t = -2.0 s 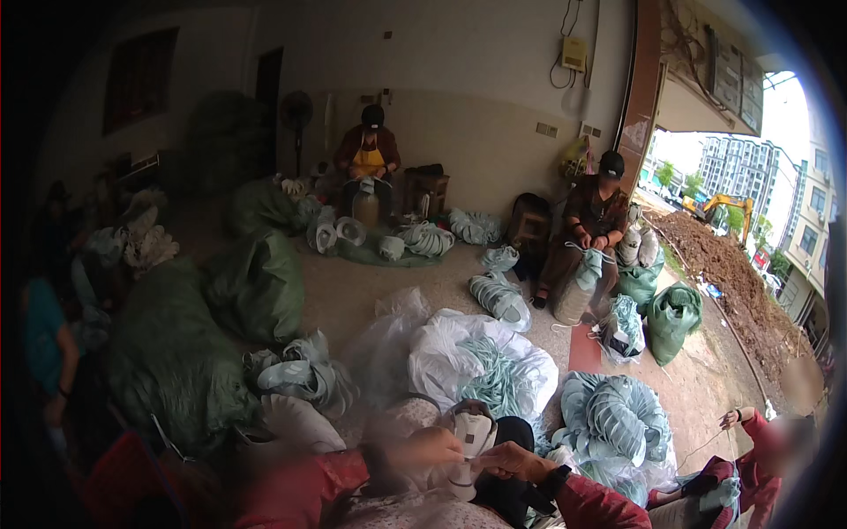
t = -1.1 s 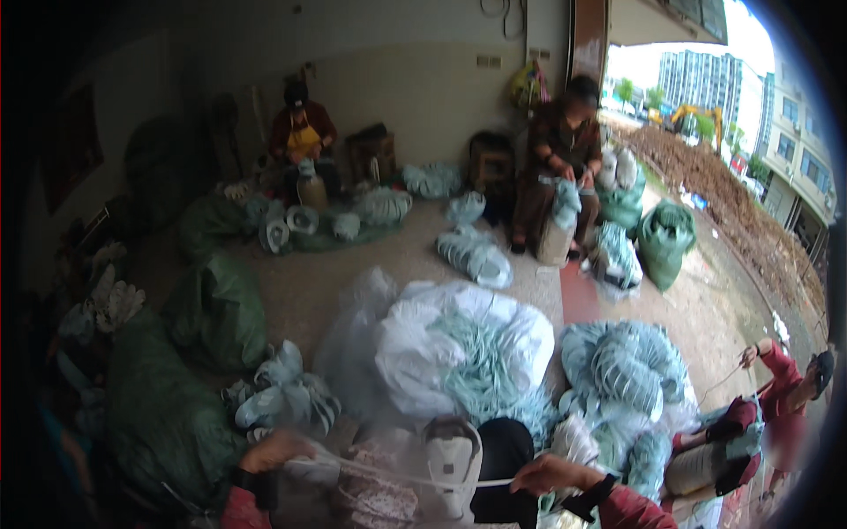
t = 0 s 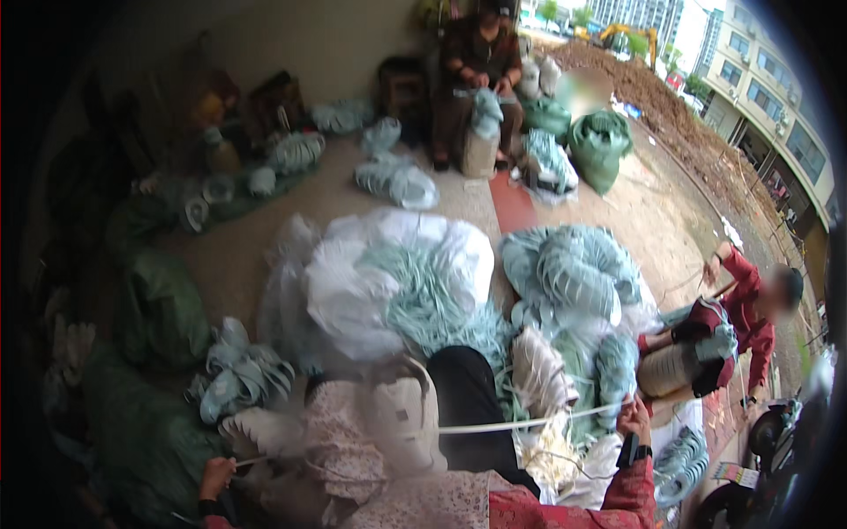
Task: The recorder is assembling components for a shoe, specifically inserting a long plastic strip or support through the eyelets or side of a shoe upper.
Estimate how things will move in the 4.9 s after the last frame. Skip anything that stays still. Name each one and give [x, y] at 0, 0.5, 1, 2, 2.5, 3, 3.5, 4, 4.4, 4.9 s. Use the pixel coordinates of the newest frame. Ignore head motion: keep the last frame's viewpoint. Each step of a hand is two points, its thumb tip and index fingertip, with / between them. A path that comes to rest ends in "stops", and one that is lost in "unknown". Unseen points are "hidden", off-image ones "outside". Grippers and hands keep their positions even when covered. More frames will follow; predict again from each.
white flat shoelace: [443, 430] [436, 406] [432, 408] [420, 430] [424, 430] [432, 429] [420, 431] [413, 426] [418, 435] [400, 437]
left hand: [230, 463]/[229, 476] [261, 431]/[256, 429] [395, 423]/[390, 414] [416, 423]/[418, 417] [418, 421]/[420, 417] [422, 425]/[423, 422] [326, 353]/[320, 352] [343, 398]/[330, 399] [409, 472]/[395, 470] [306, 448]/[307, 449]
right hand: [632, 389]/[623, 391] [618, 396]/[620, 400] [611, 409]/[606, 404] [438, 429]/[435, 428] [436, 430]/[436, 430] [438, 426]/[435, 409] [436, 425]/[434, 412] [452, 415]/[453, 400] [457, 434]/[454, 445] [476, 411]/[470, 405]

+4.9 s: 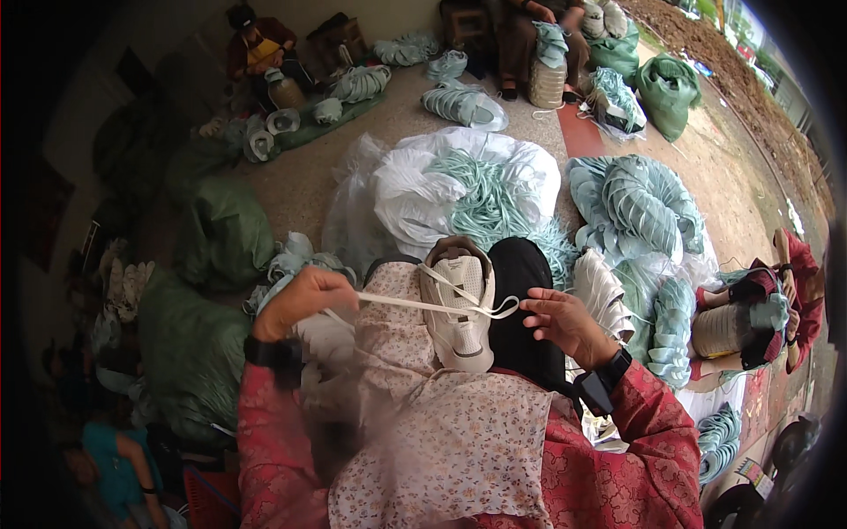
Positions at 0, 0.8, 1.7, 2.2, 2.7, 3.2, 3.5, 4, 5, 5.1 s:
white flat shoelace: [457, 309] [479, 310] [484, 311] [467, 285] [473, 317] [475, 315] [476, 312] [481, 309] stops
left hand: [359, 309]/[360, 313] [464, 321]/[455, 314] [459, 294]/[453, 283] [459, 228]/[451, 220] [459, 331]/[452, 320] [460, 340]/[456, 330] [452, 317]/[445, 310] [458, 313]/[445, 306] [457, 343]/[455, 335] [457, 344]/[455, 336]
right hand: [536, 300]/[531, 295] [499, 310]/[488, 315] [535, 288]/[528, 294] [485, 281]/[481, 273] [493, 310]/[492, 321] [499, 302]/[491, 306] [491, 299]/[496, 301] [483, 256]/[493, 261] [489, 252]/[500, 255] [488, 248]/[498, 250]

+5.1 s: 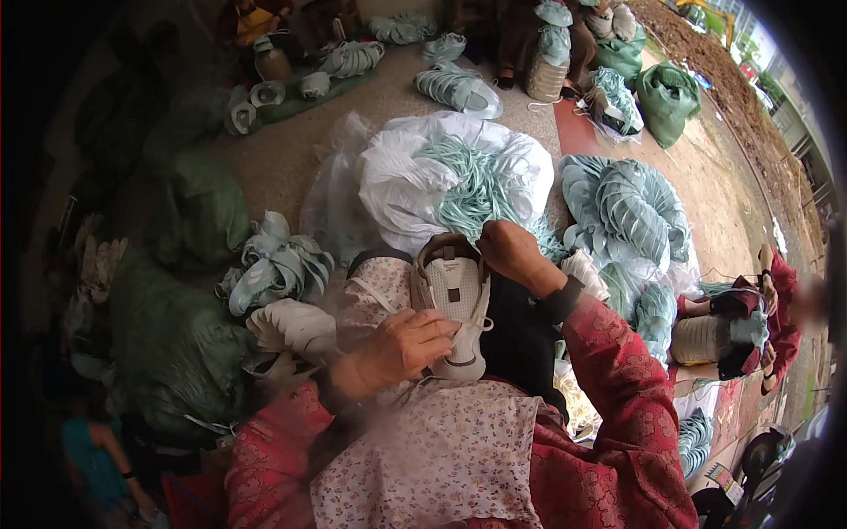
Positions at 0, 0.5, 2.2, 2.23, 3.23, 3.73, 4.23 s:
white flat shoelace: [478, 315] [472, 288] [416, 317] [418, 315] [448, 319] [446, 314] [437, 283]
left hand: [446, 351]/[445, 343] [449, 350]/[450, 341] [342, 270]/[343, 246] [359, 273]/[359, 249] [432, 310]/[423, 312] [430, 310]/[422, 306] [427, 320]/[424, 303]
right hand: [480, 246]/[490, 249] [463, 190]/[473, 194] [461, 319]/[462, 311] [461, 319]/[463, 311] [461, 323]/[464, 315] [459, 321]/[460, 313] [441, 306]/[442, 303]

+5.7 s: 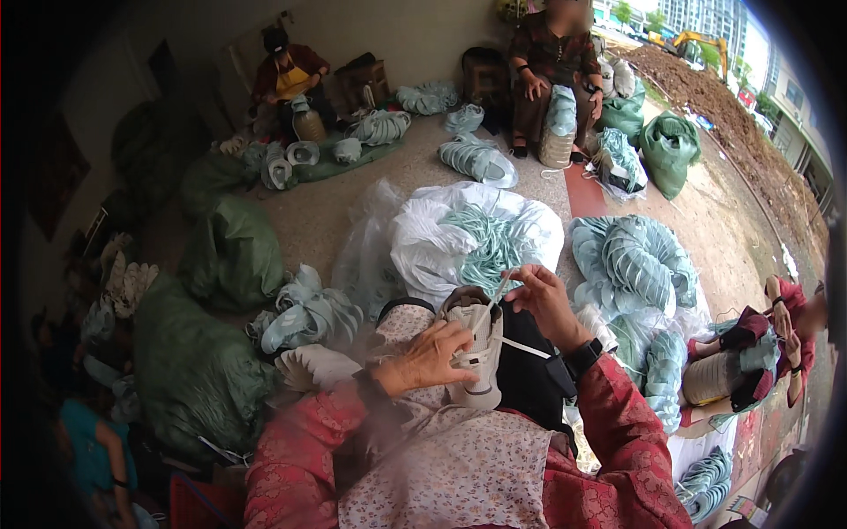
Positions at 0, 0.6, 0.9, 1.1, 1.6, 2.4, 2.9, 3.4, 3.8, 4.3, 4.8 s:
white flat shoelace: [486, 324] [485, 339] [482, 334] [483, 334] [497, 336] [512, 343] [512, 344] [513, 344] [513, 343] [512, 342] [496, 340]
left hand: [473, 373]/[467, 348] [468, 363]/[460, 352] [462, 366]/[452, 357] [459, 368]/[449, 358] [458, 366]/[449, 357] [461, 369]/[455, 358] [465, 365]/[462, 357] [466, 361]/[465, 356] [467, 356]/[462, 355] [468, 347]/[465, 346] [456, 340]/[456, 335]
right hand: [527, 269]/[520, 274] [503, 285]/[491, 282] [514, 282]/[503, 278] [530, 278]/[523, 273] [601, 282]/[599, 275] [665, 303]/[665, 296] [671, 305]/[671, 298] [670, 309]/[667, 303] [672, 307]/[668, 302] [676, 305]/[673, 296] [686, 288]/[680, 279]

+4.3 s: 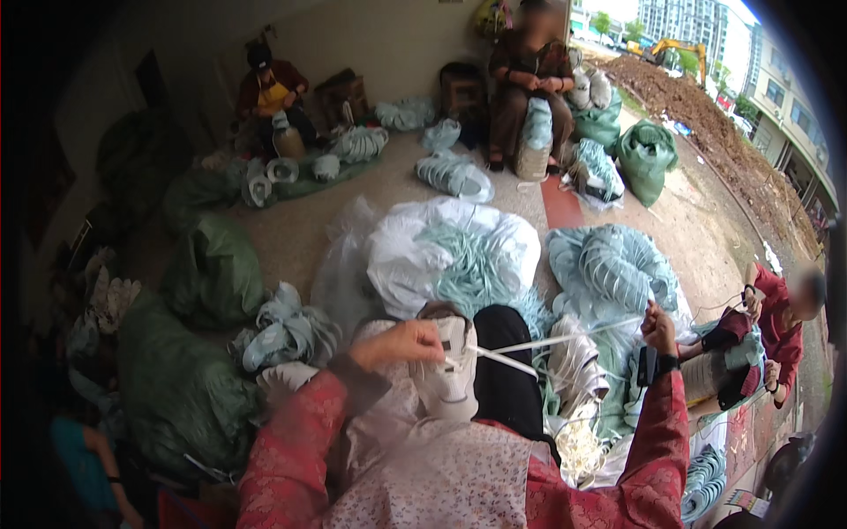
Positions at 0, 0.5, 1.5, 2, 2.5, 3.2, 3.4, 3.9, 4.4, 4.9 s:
white flat shoelace: [487, 353] [471, 351] [501, 336] [476, 348] [433, 352] [452, 357] [452, 354] [444, 356] stops
left hand: [441, 359]/[438, 358] [429, 353]/[429, 348] [485, 362]/[484, 355] [436, 435]/[452, 445] [290, 363]/[296, 368] [446, 343]/[424, 354] [441, 344]/[417, 366] [437, 347]/[421, 364] [435, 325]/[428, 307] [449, 342]/[435, 314]
right hand: [652, 306]/[649, 298] [661, 290]/[655, 282] [736, 280]/[722, 267] [689, 274]/[681, 259] [605, 340]/[597, 339] [471, 357]/[472, 351] [472, 352]/[469, 348] [469, 350]/[474, 349] [469, 318]/[478, 320] [463, 318]/[467, 312]

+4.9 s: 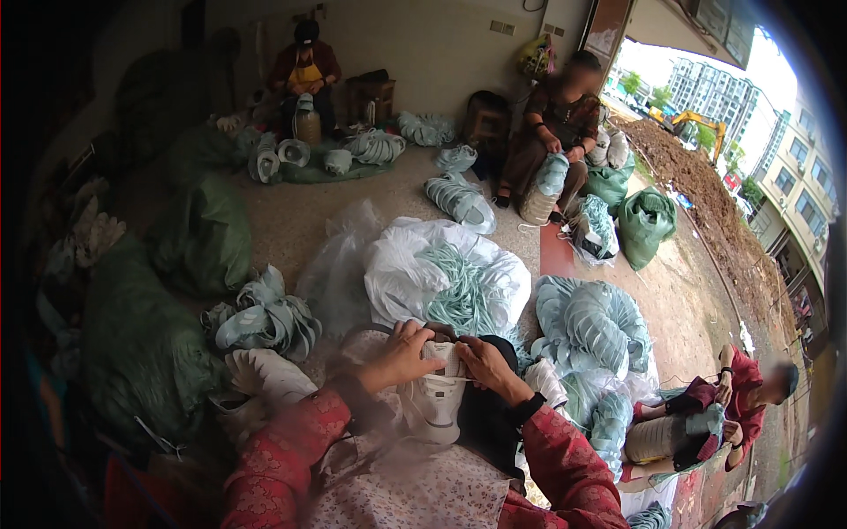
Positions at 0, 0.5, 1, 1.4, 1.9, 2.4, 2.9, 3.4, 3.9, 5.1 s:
left hand: [440, 367]/[430, 337] [447, 368]/[435, 332] [450, 373]/[438, 331] [450, 370]/[435, 333] [451, 370]/[435, 333] [426, 349]/[425, 326] [428, 349]/[428, 324] [405, 346]/[408, 328] [375, 418]/[391, 401] [420, 391]/[418, 370]
right hand: [459, 346]/[460, 341] [456, 352]/[460, 347] [460, 354]/[459, 349] [460, 356]/[457, 351] [453, 352]/[461, 343] [472, 387]/[474, 386] [461, 334]/[465, 323] [451, 357]/[455, 338] [483, 425]/[469, 423] [471, 396]/[474, 391]

